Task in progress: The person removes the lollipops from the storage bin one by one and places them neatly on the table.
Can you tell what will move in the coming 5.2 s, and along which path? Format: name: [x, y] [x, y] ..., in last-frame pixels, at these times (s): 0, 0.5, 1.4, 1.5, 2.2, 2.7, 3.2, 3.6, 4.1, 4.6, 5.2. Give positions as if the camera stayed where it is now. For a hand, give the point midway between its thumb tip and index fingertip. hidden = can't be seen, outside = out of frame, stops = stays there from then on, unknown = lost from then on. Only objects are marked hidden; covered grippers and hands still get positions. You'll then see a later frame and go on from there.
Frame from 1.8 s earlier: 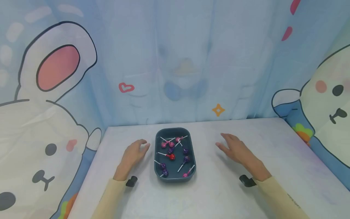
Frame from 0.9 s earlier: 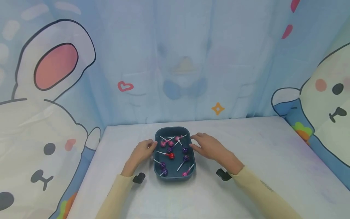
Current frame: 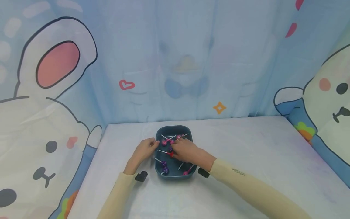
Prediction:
red lollipop: [171, 155] [170, 154] [172, 150] [173, 149] [179, 147] [186, 141] [199, 136] [208, 139] [215, 145] stops
right hand: [182, 150] [182, 153] [184, 151] [185, 150] [188, 148] [195, 143] [208, 140] [215, 142] [223, 146] [223, 145] [215, 139]

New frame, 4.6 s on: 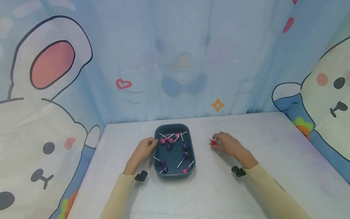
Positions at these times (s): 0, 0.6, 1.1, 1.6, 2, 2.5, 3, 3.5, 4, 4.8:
purple lollipop: [162, 162] [162, 162] [162, 162] [162, 162] [162, 162] [162, 162] [162, 161] [162, 161] [166, 156] [175, 144]
right hand: [221, 142] [214, 137] [204, 134] [189, 137] [176, 147] [171, 157] [172, 159] [173, 158] [176, 154] [186, 145]

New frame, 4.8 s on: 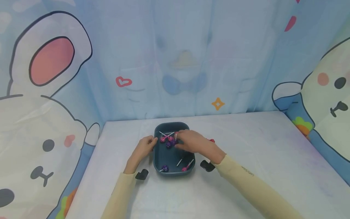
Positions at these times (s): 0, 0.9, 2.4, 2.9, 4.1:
purple lollipop: [175, 142] [191, 136] [217, 139] [219, 143] hidden
right hand: [186, 144] [201, 138] [224, 141] [227, 144] [224, 136]

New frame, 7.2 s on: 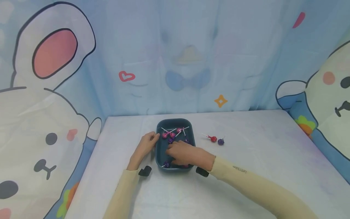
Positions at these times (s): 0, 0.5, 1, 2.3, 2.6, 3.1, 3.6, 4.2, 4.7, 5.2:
purple lollipop: [167, 164] hidden hidden [167, 165] [167, 164] [168, 162] [171, 159] [177, 153] [183, 149] [189, 147]
right hand: [179, 157] [176, 162] [176, 161] [180, 163] [180, 163] [178, 162] [181, 159] [187, 151] [192, 148] [199, 147]

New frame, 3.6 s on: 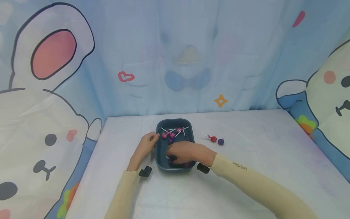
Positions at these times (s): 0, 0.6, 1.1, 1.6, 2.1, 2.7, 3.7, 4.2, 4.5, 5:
purple lollipop: [171, 159] [177, 153] [182, 149] [188, 147] [198, 147] [211, 152] [230, 148] stops
right hand: [180, 160] [186, 152] [192, 149] [198, 147] [207, 148] [220, 152] [237, 148] [238, 148] [236, 145] [233, 136]

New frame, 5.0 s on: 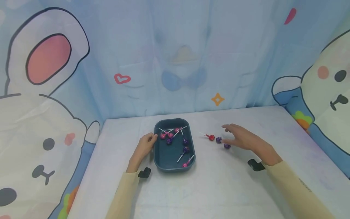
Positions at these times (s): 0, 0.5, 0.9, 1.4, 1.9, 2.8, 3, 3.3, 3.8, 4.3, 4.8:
right hand: [230, 134] [222, 132] [214, 130] [205, 131] [196, 133] [184, 132] [183, 132] [181, 133] [179, 136] [176, 137] [176, 138]

